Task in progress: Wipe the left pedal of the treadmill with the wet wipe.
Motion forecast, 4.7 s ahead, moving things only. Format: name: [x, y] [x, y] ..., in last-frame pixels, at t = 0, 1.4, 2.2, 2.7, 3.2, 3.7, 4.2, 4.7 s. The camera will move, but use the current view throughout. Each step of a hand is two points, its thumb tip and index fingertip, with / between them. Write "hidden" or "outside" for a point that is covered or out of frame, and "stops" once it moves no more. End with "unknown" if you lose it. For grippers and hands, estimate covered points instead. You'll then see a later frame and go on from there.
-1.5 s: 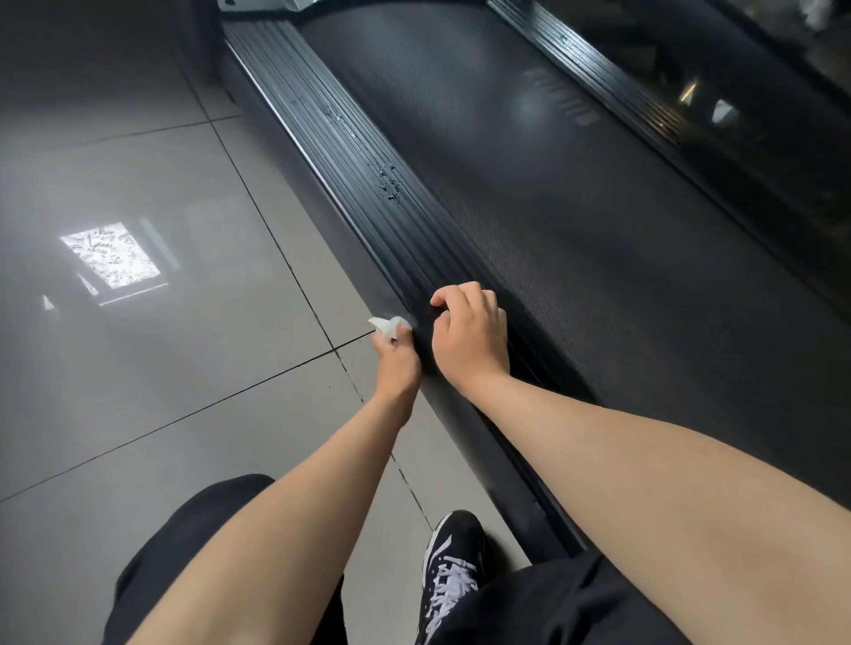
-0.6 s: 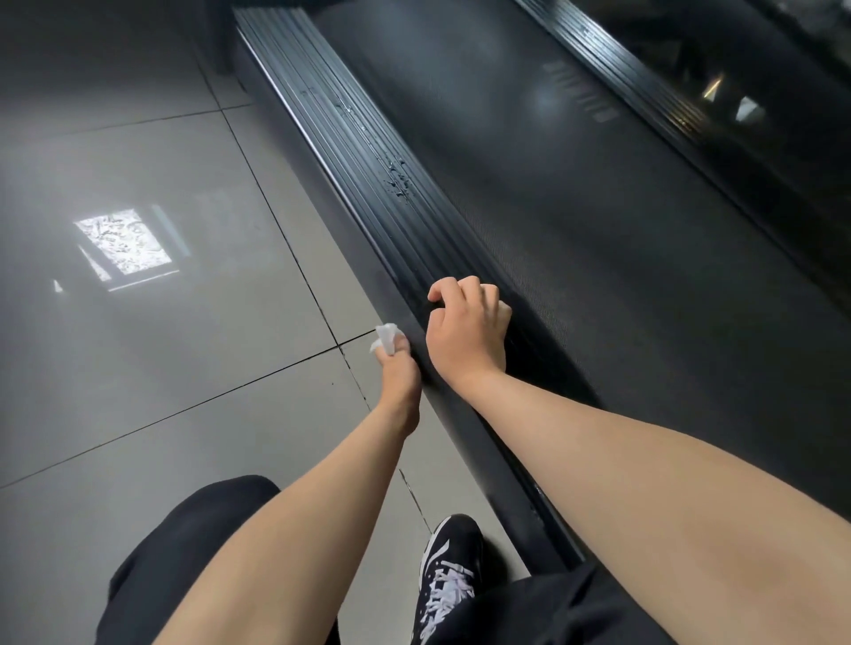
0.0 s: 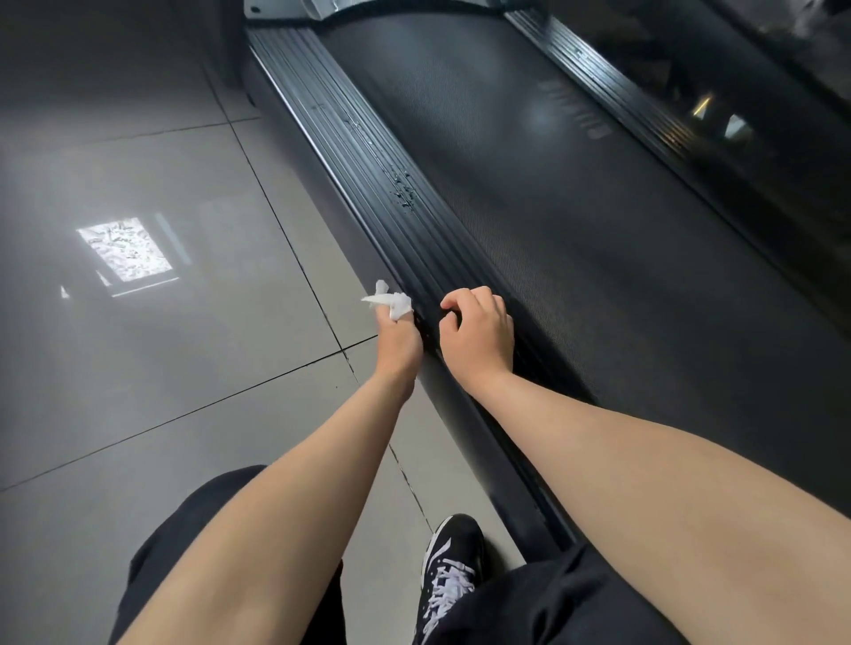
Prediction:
white wet wipe: [391, 302] [442, 289] [440, 289] [431, 268] [459, 265] [434, 221] [485, 274] [415, 230]
left hand: [404, 295]/[381, 282] [416, 313]/[399, 270] [436, 313]/[408, 263] [438, 312]/[411, 262] [433, 299]/[402, 246] [433, 288]/[401, 240] [433, 290]/[400, 247] [428, 299]/[394, 248]
right hand: [455, 315]/[445, 308] [477, 303]/[458, 292] [461, 313]/[439, 295] [451, 316]/[431, 287] [465, 300]/[467, 286] [432, 253]/[435, 233] [462, 308]/[486, 290] [429, 266]/[413, 239]

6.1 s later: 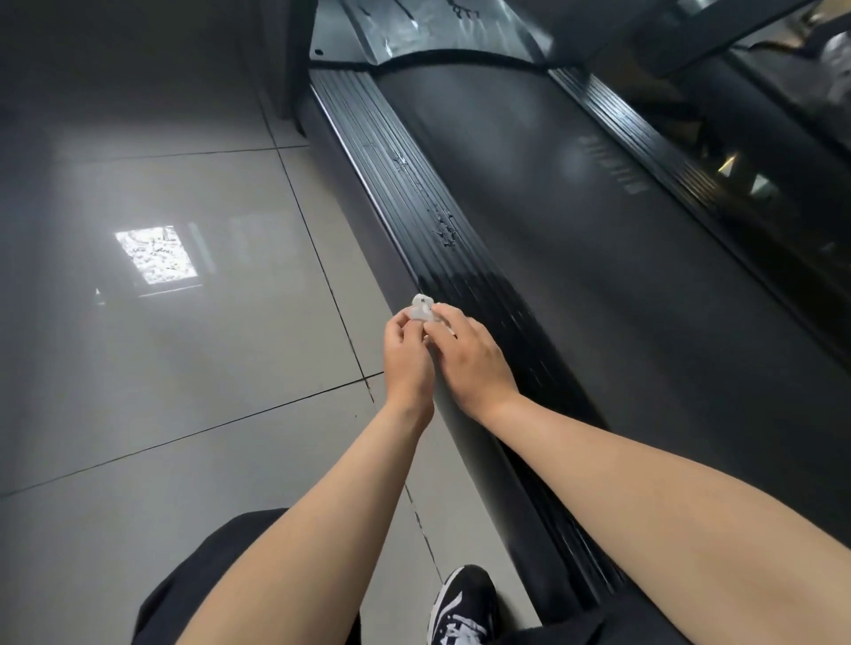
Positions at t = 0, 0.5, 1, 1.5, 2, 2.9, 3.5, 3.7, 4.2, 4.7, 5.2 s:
white wet wipe: [423, 310] [415, 329] [412, 310] [413, 312] [408, 342] [384, 282] [412, 262] [431, 249] [482, 254] [498, 253] [480, 230]
left hand: [422, 323]/[431, 314] [418, 320]/[413, 312] [415, 306]/[399, 290] [426, 320]/[417, 292] [413, 329]/[427, 336] [382, 271]/[393, 285] [415, 267]/[426, 268] [439, 257]/[422, 247] [458, 282]/[415, 253] stops
right hand: [433, 348]/[425, 330] [459, 313]/[453, 283] [458, 313]/[451, 288] [458, 314]/[450, 290] [455, 316]/[446, 295] [426, 263]/[415, 252] [427, 257]/[421, 243] [440, 253]/[441, 238] [493, 280]/[482, 265] [496, 277]/[499, 238] [475, 247]/[481, 222]

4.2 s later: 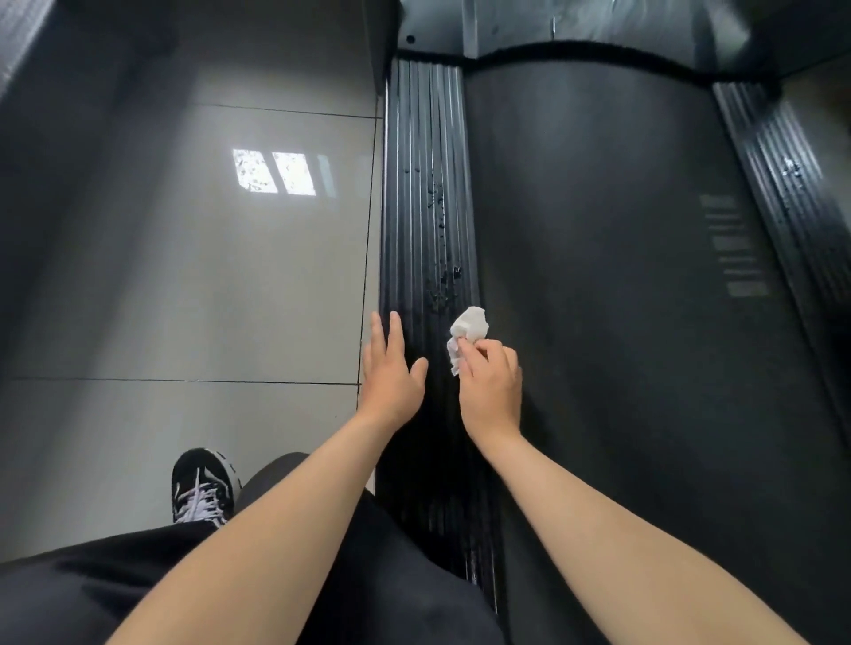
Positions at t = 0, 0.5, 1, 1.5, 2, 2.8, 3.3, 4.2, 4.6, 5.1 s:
white wet wipe: [467, 332] [484, 337] [480, 302] [487, 347] [422, 313] [381, 331] [361, 314] [365, 316] [363, 303] [371, 316]
left hand: [421, 358]/[392, 313] [422, 365]/[394, 320] [420, 366]/[394, 319] [401, 362]/[372, 316] [396, 360]/[391, 326] [368, 359]/[385, 344] [343, 337]/[356, 330] [377, 320]/[374, 308] [378, 310]/[385, 296] [382, 329]/[392, 320]
right hand: [466, 366]/[464, 343] [470, 363]/[492, 321] [465, 321]/[486, 293] [476, 375]/[494, 335] [443, 359]/[417, 325] [414, 372]/[379, 348] [383, 350]/[359, 336] [400, 307]/[395, 278] [393, 304]/[392, 273] [389, 308]/[392, 273]

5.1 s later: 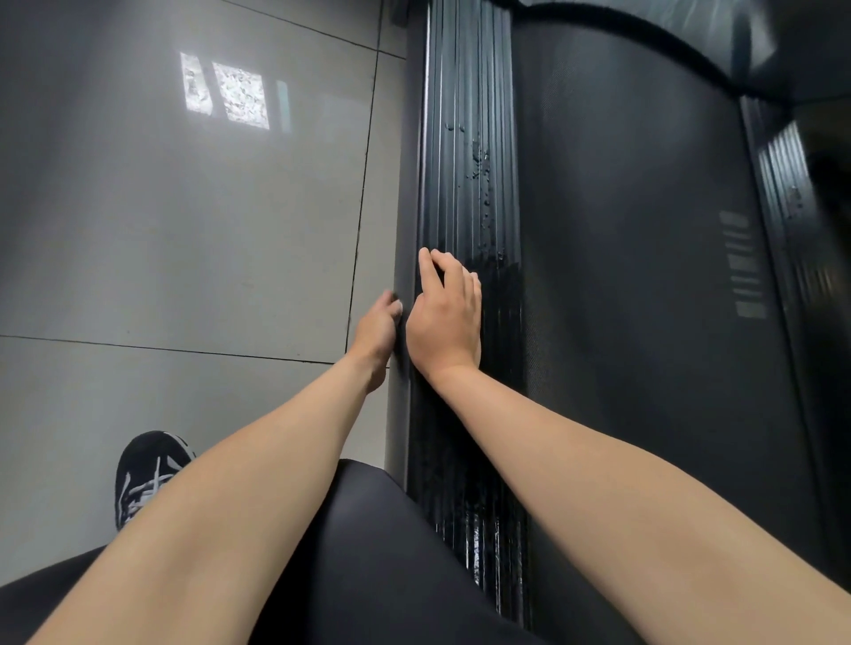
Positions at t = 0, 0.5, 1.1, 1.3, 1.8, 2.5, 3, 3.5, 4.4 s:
white wet wipe: [391, 297] [390, 288] [389, 278] [402, 226] [396, 273] [428, 238] [512, 309] [504, 223] [501, 195]
left hand: [402, 313]/[417, 305] [394, 320]/[415, 336] [406, 294]/[400, 269] [417, 256]/[413, 226] [398, 248]/[416, 258] [427, 251]/[413, 225] [480, 289]/[463, 238] stops
right hand: [430, 295]/[432, 252] [431, 296]/[430, 250] [436, 286]/[438, 256] [437, 286]/[436, 257] [440, 274]/[438, 240] [430, 267]/[432, 243] [522, 311]/[522, 310] [520, 220]/[524, 215] [502, 236]/[505, 181]

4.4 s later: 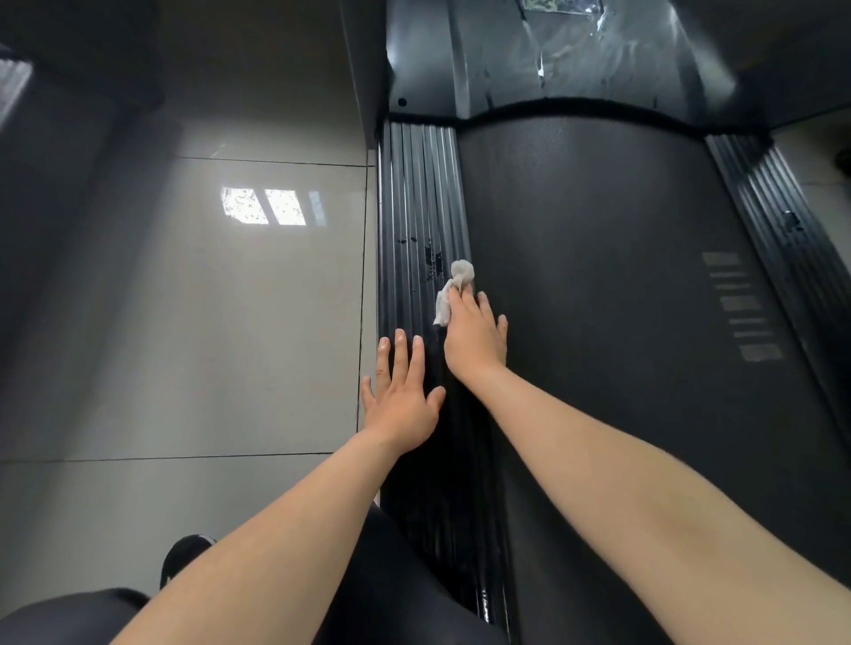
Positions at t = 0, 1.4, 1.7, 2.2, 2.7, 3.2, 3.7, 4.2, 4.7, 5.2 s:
white wet wipe: [452, 291] [424, 323] [417, 300] [409, 339] [391, 328] [384, 319] [367, 340] [367, 319] [369, 376] [365, 387]
left hand: [437, 386]/[415, 337] [429, 389]/[385, 334] [432, 393]/[386, 333] [412, 394]/[378, 341] [371, 373]/[375, 349] [355, 372]/[359, 356] [356, 365]/[360, 340] [373, 335]/[373, 313] [369, 370]/[390, 392] [372, 380]/[393, 396]
right hand: [459, 327]/[454, 279] [432, 344]/[432, 309] [422, 326]/[422, 292] [414, 364]/[416, 327] [398, 354]/[398, 321] [394, 340]/[390, 310] [383, 362]/[371, 338] [396, 333]/[391, 310] stops

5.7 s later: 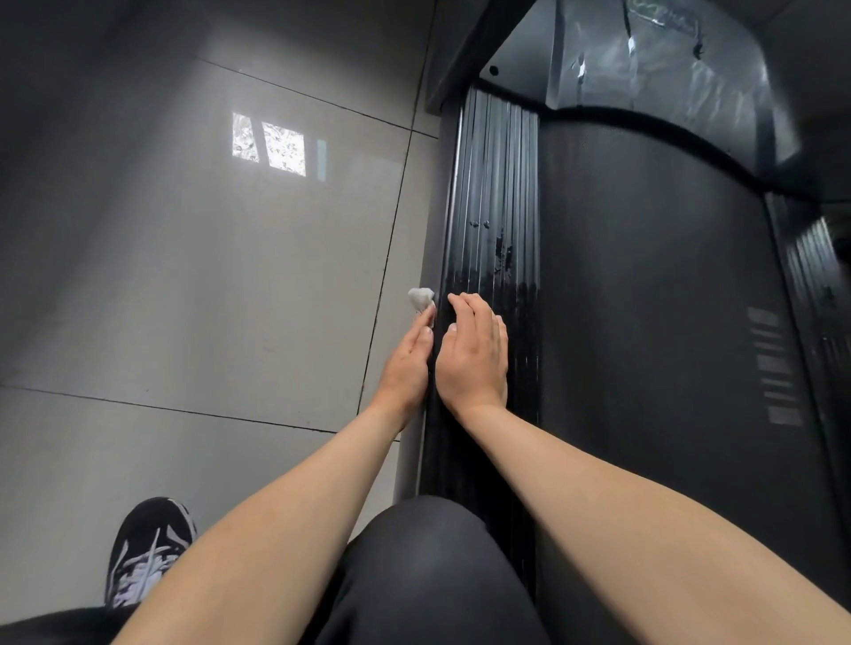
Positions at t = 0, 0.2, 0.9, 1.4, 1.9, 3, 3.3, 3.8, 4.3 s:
white wet wipe: [422, 299] [406, 323] [418, 296] [427, 276] [458, 260] [402, 305] [418, 275] [468, 258] [468, 228]
left hand: [427, 333]/[432, 311] [414, 330]/[419, 328] [411, 343]/[424, 362] [426, 309]/[435, 293] [445, 280]/[463, 264] [417, 303]/[437, 321] [432, 283]/[445, 281] [469, 294]/[479, 278] [474, 276]/[483, 254]
right hand: [457, 327]/[457, 296] [457, 328]/[457, 297] [456, 329]/[456, 296] [458, 326]/[457, 295] [455, 326]/[468, 289] [459, 310]/[455, 285] [459, 311]/[459, 287] [481, 318]/[474, 302] [491, 306]/[480, 291]

